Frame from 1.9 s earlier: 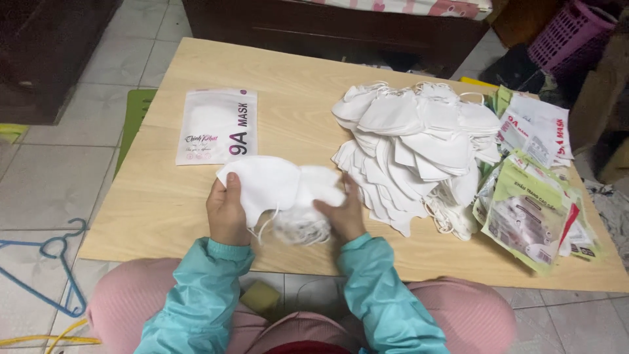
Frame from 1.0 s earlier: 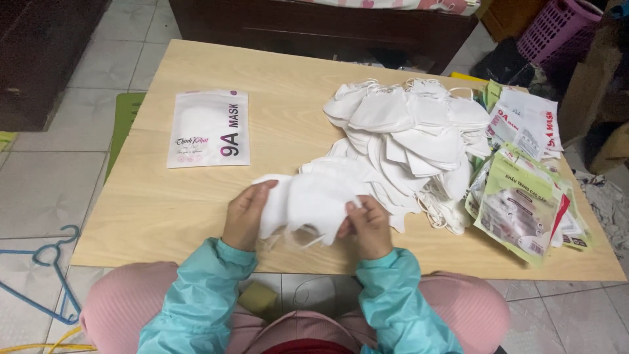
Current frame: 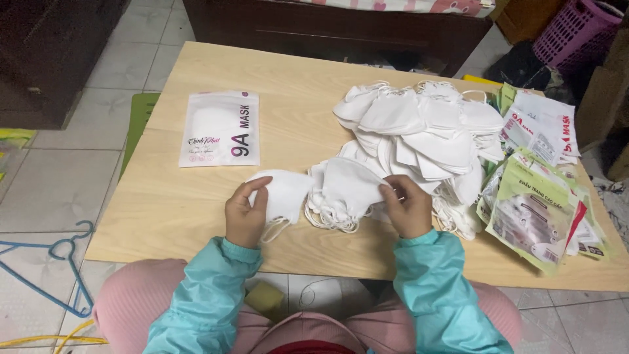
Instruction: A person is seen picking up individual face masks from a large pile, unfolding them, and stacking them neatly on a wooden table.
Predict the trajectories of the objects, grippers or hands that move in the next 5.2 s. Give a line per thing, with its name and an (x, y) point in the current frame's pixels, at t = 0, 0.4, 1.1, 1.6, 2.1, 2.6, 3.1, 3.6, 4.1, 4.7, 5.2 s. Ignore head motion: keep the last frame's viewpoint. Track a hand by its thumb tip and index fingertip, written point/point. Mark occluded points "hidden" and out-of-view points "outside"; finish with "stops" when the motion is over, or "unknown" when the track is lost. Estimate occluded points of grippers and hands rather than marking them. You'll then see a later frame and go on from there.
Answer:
white folded face mask: (352, 184) (321, 212) (326, 210) (303, 216) (290, 203) (276, 196) hidden hidden hidden hidden hidden
white folded face mask: hidden hidden hidden hidden (340, 183) (345, 178) (306, 215) (299, 215) (293, 206) (289, 203) hidden
white folded face mask: hidden hidden hidden hidden hidden hidden hidden hidden (340, 185) (352, 179) (315, 214)
neat stack of white face masks: (282, 199) (278, 207) (282, 209) (298, 220) (288, 208) (275, 201) (296, 217) (296, 220) (291, 211) (287, 208) (301, 221)
left hand: (264, 190)/(270, 179) (269, 187)/(281, 183) (260, 183)/(276, 188) (288, 200)/(289, 188) (270, 194)/(277, 185) (261, 185)/(266, 177) (285, 195)/(285, 191) (282, 198)/(284, 196) (278, 197)/(285, 189) (271, 194)/(278, 186) (285, 197)/(293, 196)
right hand: (384, 189)/(385, 184) (354, 205)/(354, 197) (359, 201)/(359, 189) (338, 208)/(336, 200) (357, 199)/(366, 189) (374, 185)/(378, 182) (335, 215)/(336, 211) (333, 211)/(334, 205) (354, 201)/(361, 190) (375, 188)/(385, 173) (339, 212)/(343, 198)

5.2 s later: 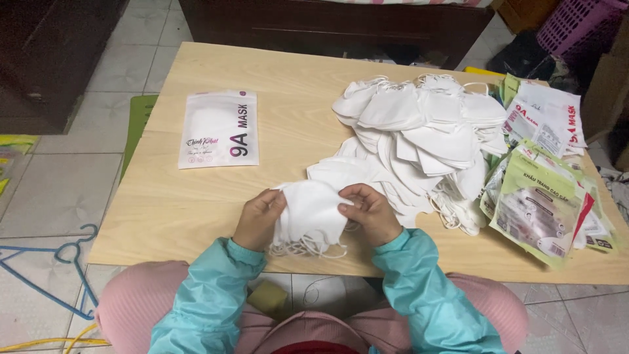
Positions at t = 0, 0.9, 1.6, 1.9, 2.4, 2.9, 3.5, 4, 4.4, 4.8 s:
white folded face mask: (314, 210) (318, 204) (294, 210) (290, 208) hidden hidden hidden hidden hidden hidden
white folded face mask: hidden hidden (337, 183) (342, 183) (310, 208) (294, 212) (289, 210) hidden hidden hidden
white folded face mask: hidden hidden hidden hidden hidden (338, 182) (339, 188) (301, 220) (294, 217) (292, 216)
neat stack of white face masks: (300, 218) (287, 217) (293, 215) (289, 214) (299, 217) (293, 218) (288, 217) (299, 225) (293, 224) (291, 223)
left hand: (284, 195)/(291, 193) (259, 183)/(277, 192) (276, 197)/(282, 188) (272, 194)/(279, 186) (275, 191)/(279, 190) (276, 195)/(274, 178) (272, 194)/(277, 189) (284, 199)/(287, 194) (278, 198)/(281, 194) (275, 199)/(277, 195)
right hand: (339, 208)/(343, 194) (345, 200)/(352, 188) (354, 201)/(362, 183) (366, 184)/(368, 180) (345, 200)/(341, 196) (354, 197)/(364, 178) (365, 184)/(367, 183) (325, 211)/(327, 203) (353, 195)/(365, 175) (356, 192)/(358, 187)

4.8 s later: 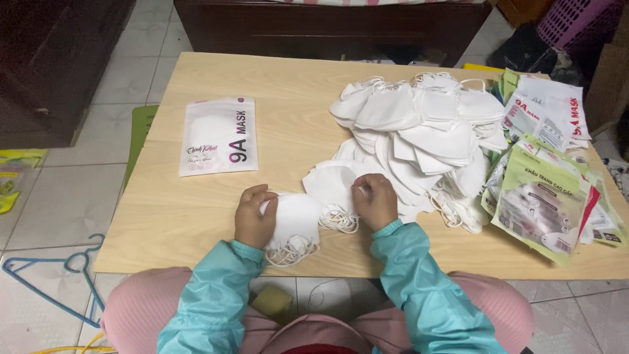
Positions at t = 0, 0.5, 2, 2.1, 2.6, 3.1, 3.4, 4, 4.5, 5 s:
white folded face mask: hidden hidden (318, 193) (300, 209) (291, 207) (292, 211) hidden hidden hidden hidden
white folded face mask: hidden hidden hidden hidden (338, 182) (351, 168) (300, 207) (297, 207) (295, 207) hidden
white folded face mask: hidden hidden hidden hidden hidden hidden hidden (338, 183) (352, 172) (300, 212)
left hand: (275, 200)/(276, 197) (268, 197)/(274, 184) (275, 192)/(285, 196) (289, 202)/(287, 199) (268, 201)/(272, 185) (272, 200)/(279, 196) (279, 197)/(283, 201) (276, 206)/(279, 187) (273, 207)/(282, 198) (288, 206)/(287, 204)
right hand: (355, 191)/(357, 186) (376, 178)/(377, 176) (335, 208)/(334, 203) (327, 215)/(323, 210) (351, 201)/(355, 186) (362, 186)/(364, 181) (323, 217)/(322, 208) (350, 202)/(352, 190) (364, 190)/(364, 184) (321, 225)/(317, 219)

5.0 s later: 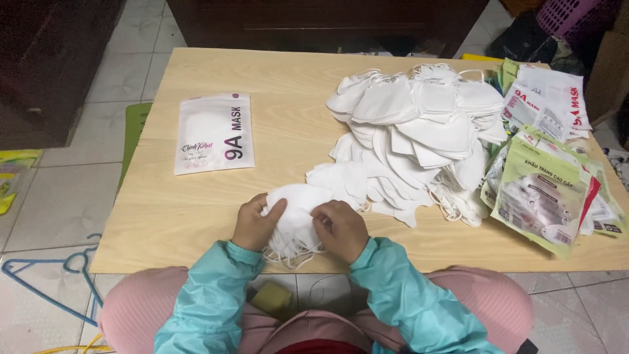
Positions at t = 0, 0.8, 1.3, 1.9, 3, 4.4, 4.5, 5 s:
white folded face mask: hidden (334, 184) (326, 187) (291, 204) hidden hidden hidden hidden
white folded face mask: hidden hidden hidden (334, 183) (305, 208) hidden hidden hidden
white folded face mask: hidden hidden hidden hidden hidden (356, 169) (357, 171) (298, 210)
left hand: (285, 203)/(284, 201) (274, 201)/(275, 201) (270, 197)/(275, 191) (284, 205)/(271, 185) (291, 203)/(291, 206) (281, 208)/(289, 202) (281, 200)/(290, 201) (285, 204)/(285, 201)
right hand: (319, 222)/(315, 216) (361, 184)/(363, 180) (359, 184)/(361, 180) (348, 186)/(353, 183) (331, 203)/(331, 206) (381, 181)/(392, 175) (387, 181)/(397, 175) (335, 199)/(342, 192)

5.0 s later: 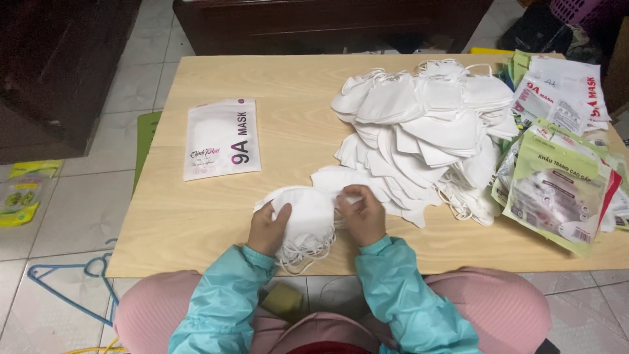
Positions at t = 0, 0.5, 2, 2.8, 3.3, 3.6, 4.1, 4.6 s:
white folded face mask: hidden hidden (346, 184) (303, 214) (304, 215) hidden hidden hidden
white folded face mask: hidden hidden hidden (340, 186) (342, 187) (345, 180) (301, 215) (302, 215)
left hand: (289, 205)/(289, 203) (287, 210)/(271, 177) (285, 212)/(296, 204) (288, 207)/(290, 207) (293, 211)/(273, 182) (285, 208)/(293, 206) (287, 209)/(284, 203) (291, 209)/(274, 188)
right hand: (339, 199)/(346, 192) (357, 194)/(362, 191) (371, 186)/(376, 181) (358, 196)/(365, 182) (367, 191)/(369, 188) (377, 187)/(378, 184) (348, 197)/(356, 191) (364, 193)/(365, 190)

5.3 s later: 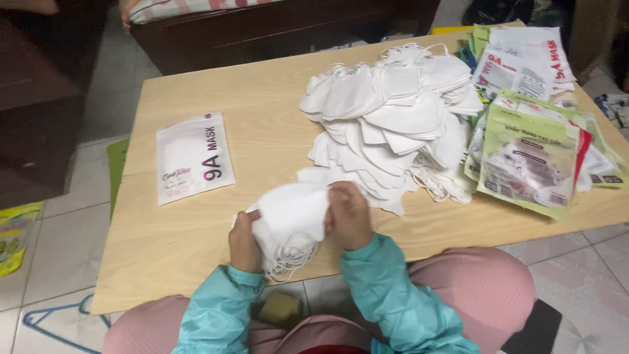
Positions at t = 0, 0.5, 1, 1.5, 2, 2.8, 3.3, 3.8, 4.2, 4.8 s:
white folded face mask: (292, 211) (271, 211) (281, 217) hidden hidden hidden hidden hidden hidden hidden
white folded face mask: (316, 177) (314, 174) (327, 170) (276, 213) (239, 219) (270, 226) (267, 239) hidden hidden hidden
neat stack of white face masks: (285, 234) (282, 223) (293, 229) (290, 229) (303, 240) (330, 201) (328, 196) stops
white folded face mask: hidden hidden hidden hidden hidden (325, 193) (298, 210) (278, 228) (275, 229) hidden
white folded face mask: hidden hidden hidden hidden hidden hidden hidden (328, 188) (323, 191) (278, 228)
left hand: (240, 213)/(262, 211) (253, 215)/(247, 204) (261, 217)/(264, 212) (255, 216)/(258, 211) (224, 228)/(227, 222) (254, 232)/(239, 209) (252, 226)/(263, 218) (256, 231)/(251, 222) (257, 236)/(260, 223) (260, 235)/(257, 227)
right hand: (334, 194)/(330, 189) (327, 188)/(338, 162) (348, 181)/(353, 172) (302, 212)/(305, 205) (290, 230)/(306, 189) (345, 197)/(359, 172) (320, 205)/(330, 194) (326, 208)/(327, 196) (339, 209)/(337, 198) (293, 240)/(289, 232)

